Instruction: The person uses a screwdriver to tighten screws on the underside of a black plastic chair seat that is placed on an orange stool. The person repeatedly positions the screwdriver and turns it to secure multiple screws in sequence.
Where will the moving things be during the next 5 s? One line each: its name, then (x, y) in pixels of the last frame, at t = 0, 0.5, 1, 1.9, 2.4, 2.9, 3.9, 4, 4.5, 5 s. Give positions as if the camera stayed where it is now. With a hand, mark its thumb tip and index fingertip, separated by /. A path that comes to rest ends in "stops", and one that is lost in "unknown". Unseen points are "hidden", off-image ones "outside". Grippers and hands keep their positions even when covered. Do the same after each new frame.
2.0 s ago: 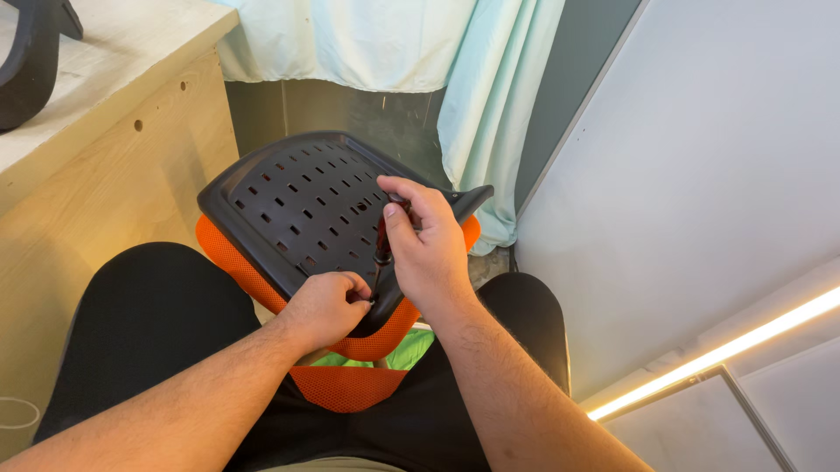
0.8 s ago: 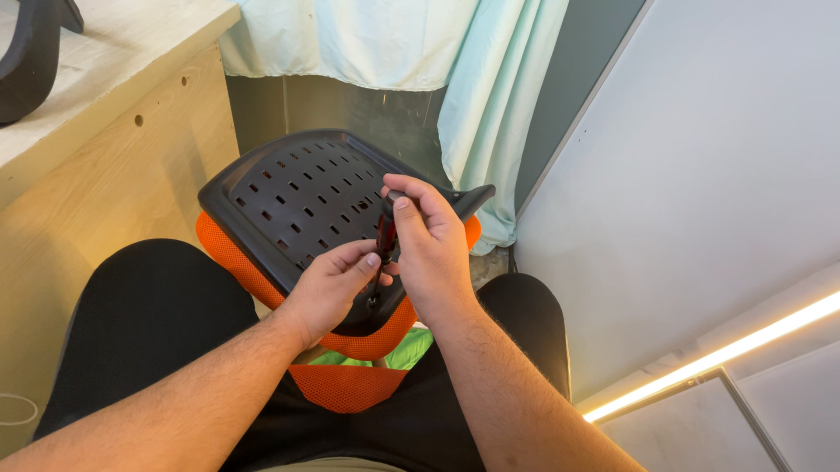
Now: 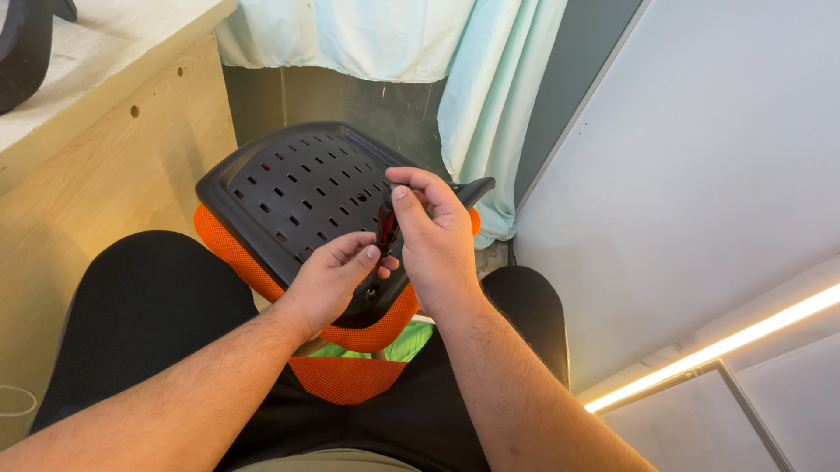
left hand: (374, 250)/(391, 244) (376, 249)/(391, 246) (380, 250)/(396, 240) (380, 256)/(392, 248) (383, 258)/(394, 245) (382, 259)/(389, 248) (370, 297)/(363, 291) (367, 294)/(366, 286) (367, 293)/(371, 283) (369, 294)/(365, 287)
right hand: (400, 190)/(390, 176) (404, 190)/(388, 177) (405, 193)/(394, 174) (401, 194)/(393, 175) (400, 193)/(397, 174) (398, 196)/(394, 178) (420, 189)/(410, 161) (412, 190)/(405, 169) (418, 184)/(401, 163) (422, 188)/(413, 165)

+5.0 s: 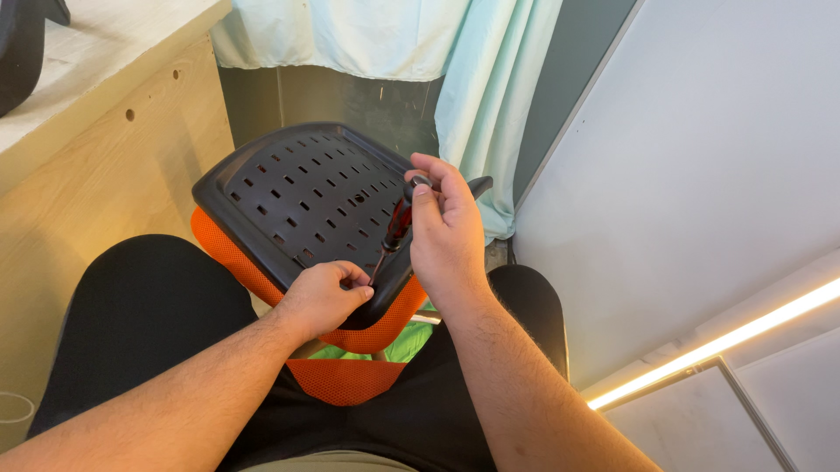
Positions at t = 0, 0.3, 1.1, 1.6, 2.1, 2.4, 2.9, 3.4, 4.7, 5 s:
right hand: (421, 187)/(411, 165) (422, 183)/(411, 162) (413, 195)/(406, 174) (421, 192)/(407, 169) (410, 188)/(406, 160) (403, 190)/(400, 165) (406, 186)/(403, 166) (421, 182)/(408, 160) (411, 189)/(409, 167) (400, 184)/(395, 165)

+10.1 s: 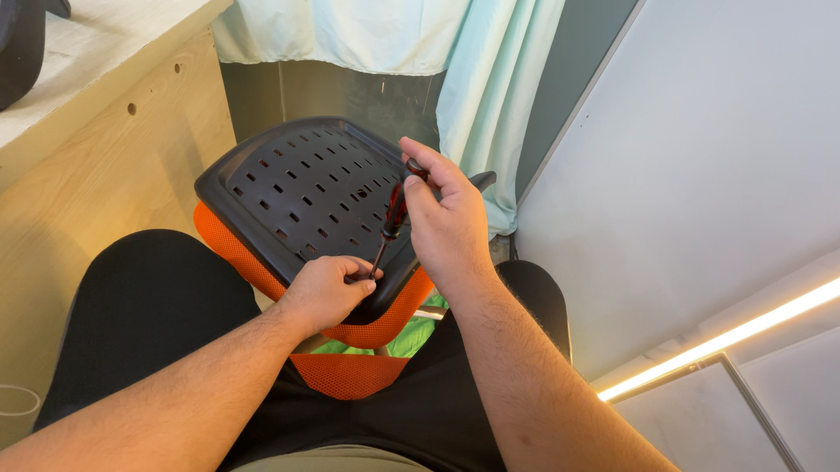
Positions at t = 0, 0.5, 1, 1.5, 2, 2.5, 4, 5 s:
red and black screwdriver: (394, 218) (393, 217) (391, 217) (391, 219) (392, 215) (388, 217) (387, 251) (338, 253)
black perforated plastic chair shell: (328, 202) (328, 202) (328, 202) (328, 202) (328, 202) (328, 202) (334, 206) (360, 194)
orange mesh swivel stool: (336, 254) (336, 254) (336, 254) (336, 254) (336, 254) (336, 254) (336, 254) (366, 247)
silver screw: (373, 277) (375, 276) (372, 279) (372, 279) (372, 275) (372, 273) (330, 249) (269, 206)
left hand: (374, 285)/(376, 277) (373, 289)/(366, 285) (376, 285)/(377, 277) (372, 290)/(371, 280) (372, 286)/(364, 285) (381, 285)/(365, 287) (304, 259)/(288, 254) (280, 232)/(292, 215)
right hand: (410, 178)/(404, 146) (411, 180)/(404, 150) (405, 180)/(397, 151) (399, 183)/(402, 151) (408, 180)/(396, 147) (388, 197)/(392, 143) (390, 252)/(399, 229) (330, 262)/(337, 236)

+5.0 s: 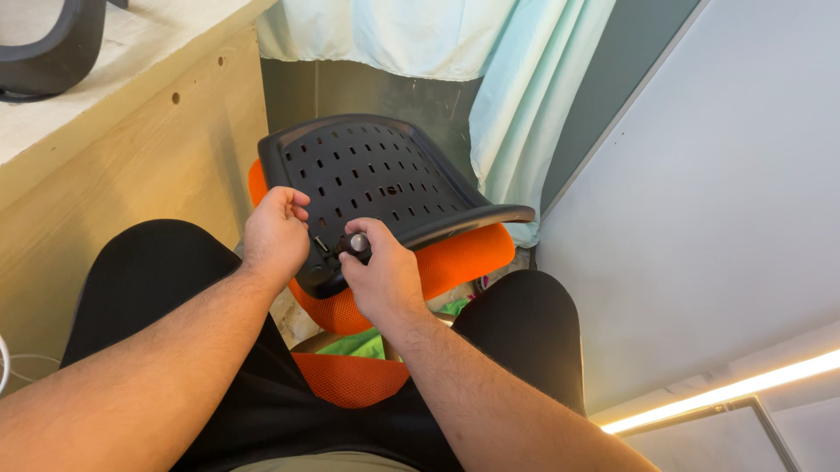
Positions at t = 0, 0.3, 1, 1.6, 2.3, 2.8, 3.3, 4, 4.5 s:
red and black screwdriver: (349, 245) (378, 222) (418, 202) (369, 201) (353, 220) (340, 202) (316, 198) (394, 251) (399, 268)
black perforated plastic chair shell: (374, 187) (370, 181) (354, 178) (365, 170) (377, 173) (379, 173) (385, 181) (411, 209) (410, 202)
orange mesh swivel stool: (377, 241) (373, 238) (362, 239) (356, 240) (371, 241) (374, 245) (370, 247) (391, 260) (393, 252)
left hand: (293, 221)/(307, 205) (351, 225)/(348, 213) (369, 249)/(368, 230) (309, 219)/(311, 205) (351, 211)/(359, 237) (353, 218)/(364, 231) (329, 206)/(337, 229) (332, 217)/(336, 241) (336, 250)/(336, 280)
right hand: (341, 254)/(349, 228) (375, 230)/(382, 203) (417, 221)/(428, 194) (376, 224)/(376, 190) (373, 266)/(367, 215) (450, 256)/(454, 230) (398, 262)/(409, 237) (389, 260)/(397, 240) (377, 270)/(395, 255)

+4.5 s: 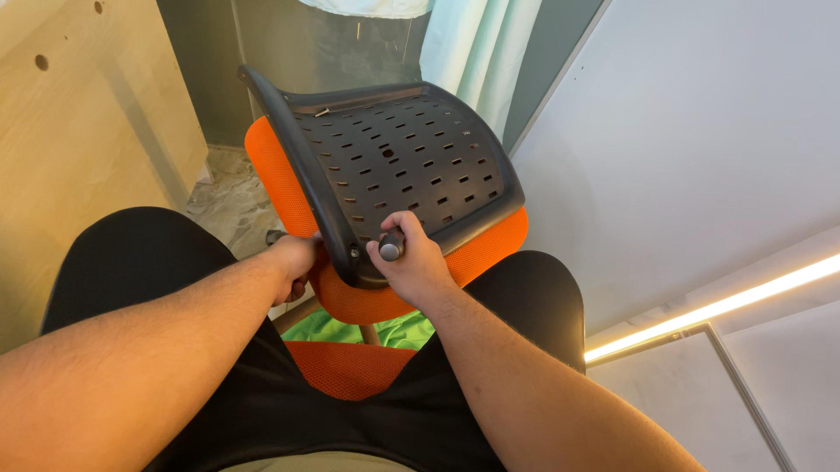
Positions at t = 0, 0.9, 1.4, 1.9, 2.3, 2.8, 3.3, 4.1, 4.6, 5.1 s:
red and black screwdriver: (391, 244) (376, 264) (415, 236) (427, 232) (429, 231) (427, 223) (427, 223) (395, 194) (391, 204) (387, 205)
orange mesh swivel stool: (382, 227) (387, 237) stops
silver screw: (354, 253) (354, 253) (354, 253) (354, 253) (354, 253) (354, 253) (354, 253) (363, 273) stops
left hand: (321, 229)/(323, 260) (309, 255)/(307, 262) (315, 201)/(330, 188) (364, 238)/(371, 231) (359, 211)/(368, 197) (351, 230)/(340, 224) (355, 230)/(338, 229) (358, 236)/(345, 239) stops
right hand: (368, 247)/(386, 230) (363, 274)/(377, 251) (397, 236)/(402, 231) (404, 228)/(411, 228) (406, 230)/(413, 219) (416, 223)/(441, 208) (417, 216)/(440, 202) (391, 201)/(410, 130) (395, 175)/(397, 132) (401, 156)/(392, 132)

